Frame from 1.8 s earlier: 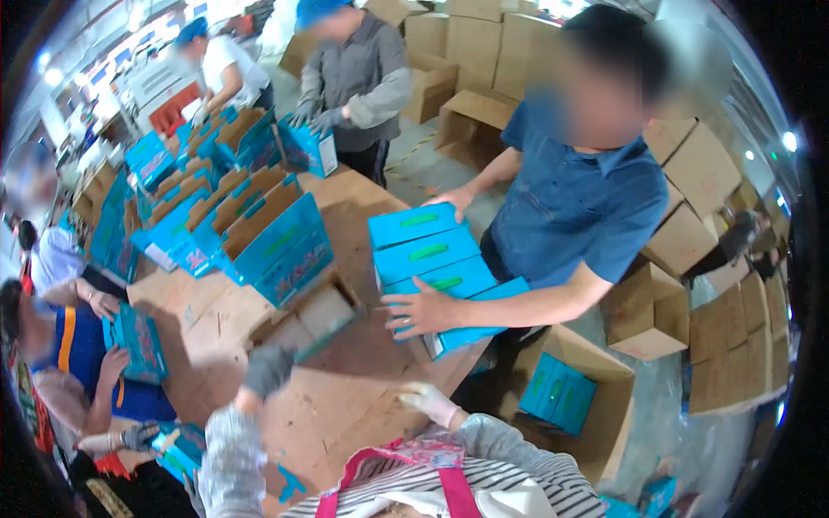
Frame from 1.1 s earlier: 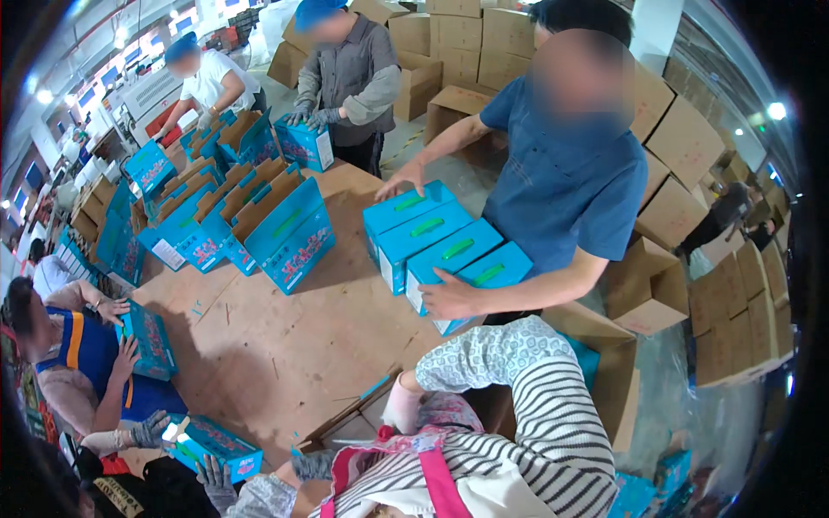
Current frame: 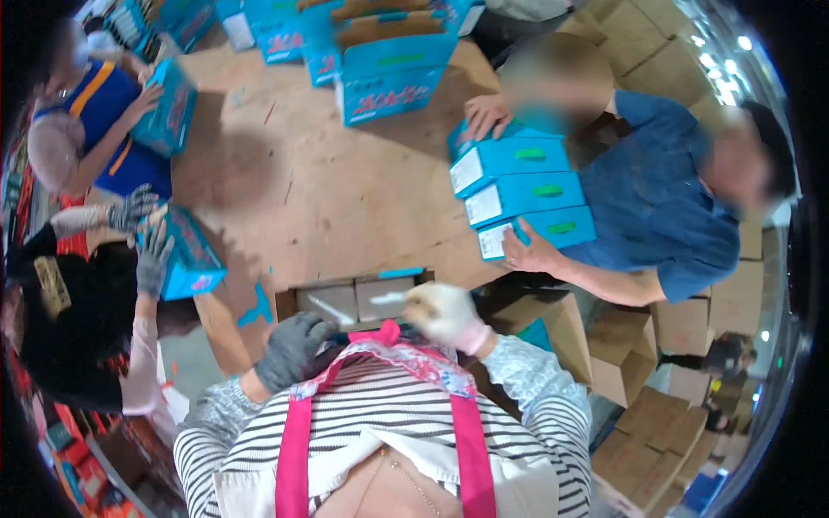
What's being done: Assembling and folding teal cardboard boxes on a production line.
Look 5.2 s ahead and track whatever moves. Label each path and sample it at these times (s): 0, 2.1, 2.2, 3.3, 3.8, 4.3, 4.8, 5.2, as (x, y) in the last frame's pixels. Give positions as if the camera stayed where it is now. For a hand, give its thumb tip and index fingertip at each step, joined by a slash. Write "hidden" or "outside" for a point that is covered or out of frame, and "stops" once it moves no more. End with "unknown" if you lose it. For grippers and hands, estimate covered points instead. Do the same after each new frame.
left hand: (335, 348)/(329, 328) (297, 295)/(281, 277) (302, 295)/(289, 274) (340, 171)/(337, 150) (360, 331)/(345, 275) (371, 317)/(360, 270) (374, 313)/(370, 270) (376, 313)/(370, 270)
right hand: (410, 309)/(410, 300) (412, 286)/(417, 270) (411, 288)/(417, 272) (394, 268)/(396, 257) (420, 263)/(406, 255) (404, 309)/(384, 281) (397, 315)/(384, 282) (395, 348)/(391, 338)

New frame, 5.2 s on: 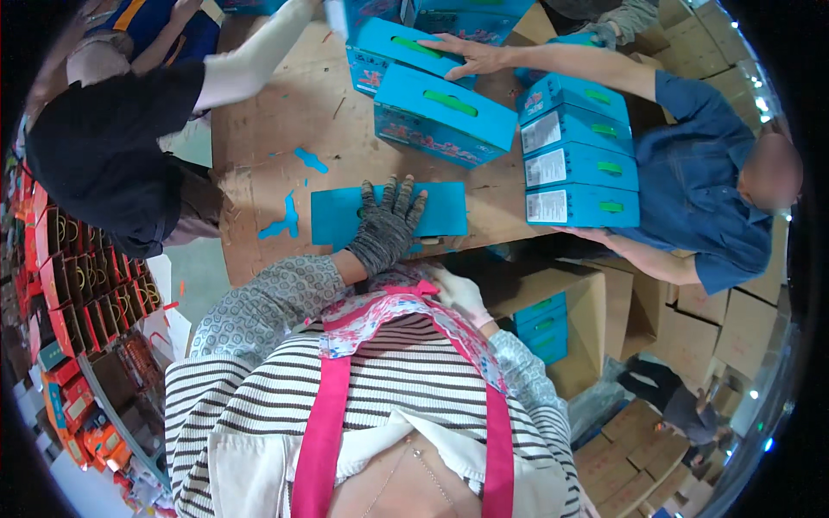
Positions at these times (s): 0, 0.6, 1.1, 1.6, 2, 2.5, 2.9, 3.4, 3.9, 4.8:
left hand: (419, 239)/(423, 191) (408, 242)/(429, 186) (407, 236)/(430, 185) (410, 226)/(425, 186) (407, 242)/(429, 185) (412, 225)/(426, 186) (421, 234)/(426, 186) (427, 247)/(436, 212) (367, 271)/(366, 246) (353, 248)/(358, 194)
right hand: (432, 281)/(429, 271) (429, 231)/(423, 249) (432, 231)/(422, 248) (429, 233)/(417, 248) (426, 241)/(428, 259) (427, 234)/(416, 245) (454, 243)/(438, 245) (468, 229)/(477, 213) (383, 234)/(367, 189) (387, 247)/(366, 198)

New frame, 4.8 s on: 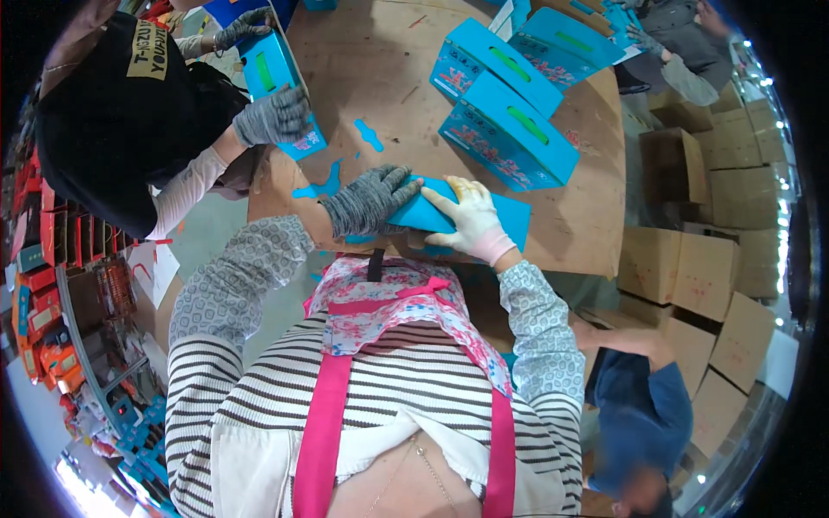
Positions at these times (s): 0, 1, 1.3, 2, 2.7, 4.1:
teal cardboard box with green handle: (453, 212) (455, 219) (458, 216) (482, 211) stops
left hand: (397, 232)/(419, 182) (401, 227)/(420, 181) (404, 222)/(422, 179) (432, 229)/(446, 183) stops
right hand: (432, 241)/(428, 188) (422, 244)/(431, 192) (435, 225)/(435, 206) (450, 236)/(446, 246) (448, 240)/(438, 243) (451, 228)/(436, 242)

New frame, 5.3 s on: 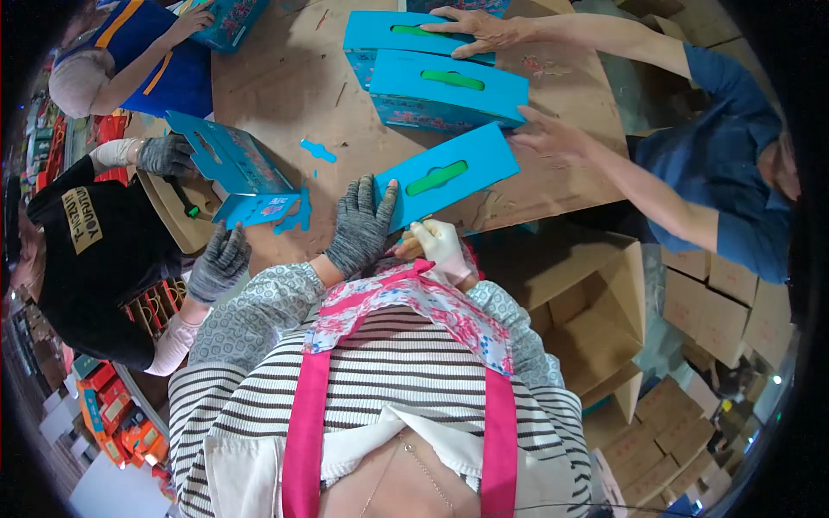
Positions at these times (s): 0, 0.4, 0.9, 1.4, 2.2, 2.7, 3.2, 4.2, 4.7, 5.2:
teal cardboard box with green handle: (438, 179) (436, 178) (435, 176) (438, 178) (433, 172) (434, 169) (517, 141) (537, 44) stops
teal cardboard box with green handle: (460, 5) (460, 5) (460, 5) (460, 5) (460, 5) (460, 5) (460, 5) outside (373, 177) (389, 207)
left hand: (398, 229)/(394, 183) (394, 227)/(396, 183) (403, 223)/(391, 175) (408, 226)/(392, 171) (392, 221)/(396, 175) (402, 219)/(401, 175) (491, 139)/(488, 100) outside (346, 216)/(344, 203) (368, 233)/(364, 240)
right hand: (414, 222)/(406, 237) (411, 220)/(403, 235) (419, 231)/(406, 239) (429, 226)/(426, 234) (409, 222)/(401, 233) (411, 221)/(399, 222) (482, 225)/(478, 222) (512, 222)/(508, 221) (445, 212)/(421, 160) (459, 240)/(450, 228)

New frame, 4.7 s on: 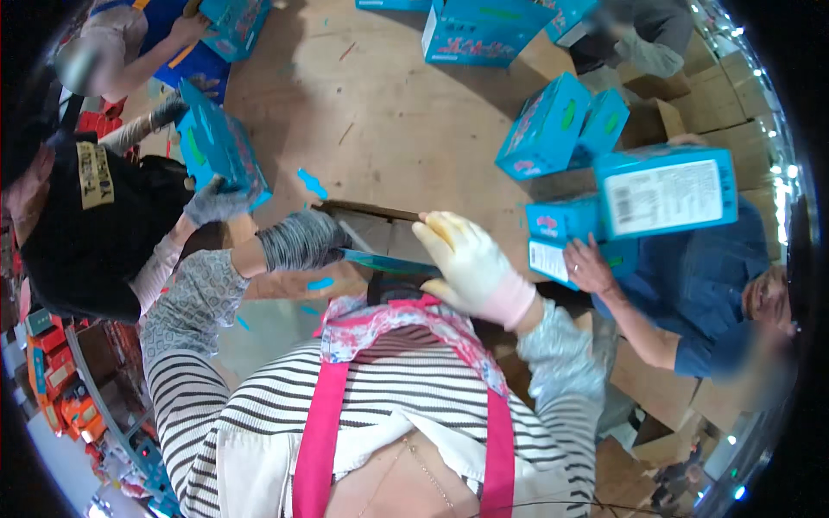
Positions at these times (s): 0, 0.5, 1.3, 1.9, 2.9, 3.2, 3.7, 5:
teal cardboard box with green handle: (382, 240) (388, 265) (397, 267) (402, 254) (395, 266) (393, 252) (386, 190) (386, 194)
left hand: (338, 259)/(338, 246) (355, 279)/(349, 284) (369, 301)/(371, 286) (340, 240)/(340, 230) (333, 240)/(324, 219) (338, 224)/(339, 215) (343, 139)/(357, 136) (398, 216)/(417, 180)
right hand: (432, 278)/(422, 229) (437, 302)/(430, 289) (423, 316)/(432, 291) (450, 260)/(447, 249) (461, 261)/(478, 246) (460, 244)/(458, 239) (442, 187)/(451, 178) (458, 226)/(470, 219)

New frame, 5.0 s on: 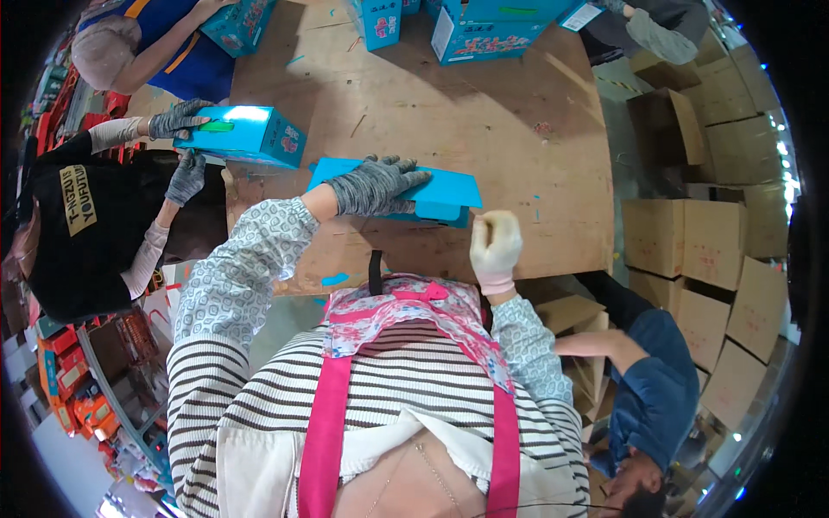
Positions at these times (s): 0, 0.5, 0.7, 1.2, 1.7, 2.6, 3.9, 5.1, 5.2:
teal cardboard box with green handle: (394, 190) (392, 200) (387, 207) (375, 226) (386, 215) (392, 201) (387, 206) stops
left hand: (408, 212)/(426, 173) (409, 230)/(431, 185) (406, 232)/(428, 189) (395, 258)/(419, 211) (401, 249)/(429, 204) (402, 226)/(434, 188) (408, 226)/(439, 188) stops
right hand: (471, 222)/(483, 215) (437, 256)/(435, 242) (451, 253)/(459, 231) (438, 262)/(433, 236) (430, 271)/(430, 240) (429, 227)/(416, 232) (423, 237)/(419, 253) (429, 235)/(413, 236) (433, 234)/(416, 235)

